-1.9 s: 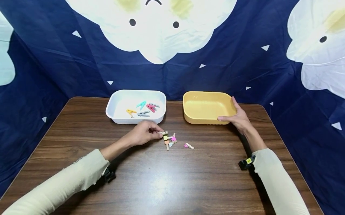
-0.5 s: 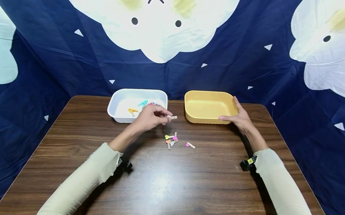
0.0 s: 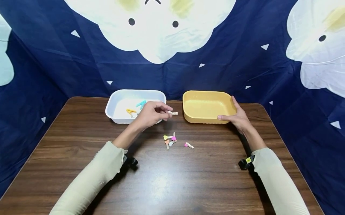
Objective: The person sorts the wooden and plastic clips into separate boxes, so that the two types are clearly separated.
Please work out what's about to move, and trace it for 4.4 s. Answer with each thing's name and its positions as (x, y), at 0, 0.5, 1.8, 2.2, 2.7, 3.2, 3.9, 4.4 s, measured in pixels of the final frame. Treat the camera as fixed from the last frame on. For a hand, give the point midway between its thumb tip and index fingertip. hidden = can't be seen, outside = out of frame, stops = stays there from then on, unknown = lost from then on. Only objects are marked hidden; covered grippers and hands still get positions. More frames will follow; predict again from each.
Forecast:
wooden clip with white heart: (173, 113) (175, 110) (189, 102) (195, 100) (199, 99) (204, 98) (212, 114) (212, 114)
left hand: (167, 114) (170, 110) (183, 103) (189, 100) (194, 100) (199, 99) (203, 98) (205, 101)

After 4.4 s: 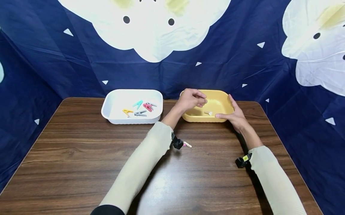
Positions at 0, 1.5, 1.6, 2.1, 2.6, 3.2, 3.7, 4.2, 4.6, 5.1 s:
left hand: (202, 100) (205, 113) (205, 115) (204, 122) (202, 129) (193, 137) (187, 142) (184, 145) stops

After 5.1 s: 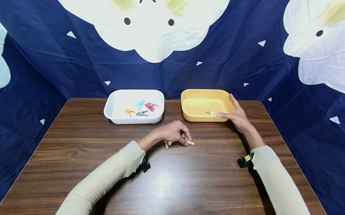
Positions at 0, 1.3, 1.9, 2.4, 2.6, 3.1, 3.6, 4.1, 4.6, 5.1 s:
wooden clip with pink heart: (189, 142) (198, 132) (203, 125) (203, 117) (203, 113) (203, 107) (206, 104) (206, 103) (208, 100) (203, 104)
left hand: (185, 144) (194, 133) (197, 126) (199, 118) (198, 114) (198, 108) (201, 104) (202, 103) (203, 100) (203, 98)

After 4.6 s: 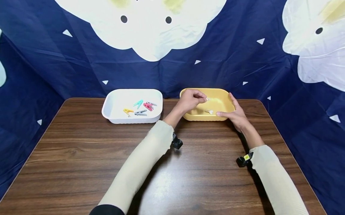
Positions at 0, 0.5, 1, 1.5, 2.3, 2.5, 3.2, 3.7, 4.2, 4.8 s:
wooden clip with pink heart: (206, 99) (202, 103) (197, 106) stops
left hand: (202, 99) (201, 97) (202, 100) (202, 105) (196, 111) (194, 113) (186, 119) (180, 126) (174, 131) (165, 134)

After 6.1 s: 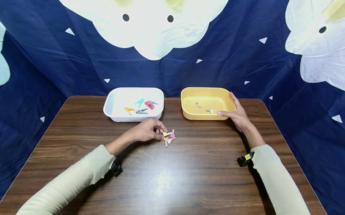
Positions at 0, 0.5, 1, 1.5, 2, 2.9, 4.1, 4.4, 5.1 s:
wooden clip with yellow heart: (167, 134) (168, 132) (170, 130) (174, 128) (180, 125) (188, 120) (195, 107) (197, 104) (203, 99)
left hand: (160, 137) (161, 136) (163, 134) (168, 132) (173, 128) (181, 124) (189, 109) (192, 106) (198, 102)

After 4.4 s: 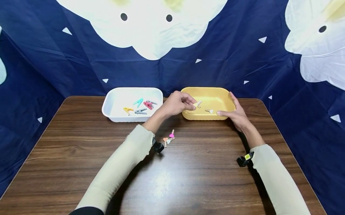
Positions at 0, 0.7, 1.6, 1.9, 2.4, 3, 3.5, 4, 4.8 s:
wooden clip with yellow heart: (197, 104) (203, 99) (209, 96) (209, 94) (207, 100) (204, 106) (204, 106) hidden hidden
left hand: (191, 107) (197, 102) (204, 98) (204, 97) (205, 92) (207, 95) (210, 99) (210, 103) (210, 109)

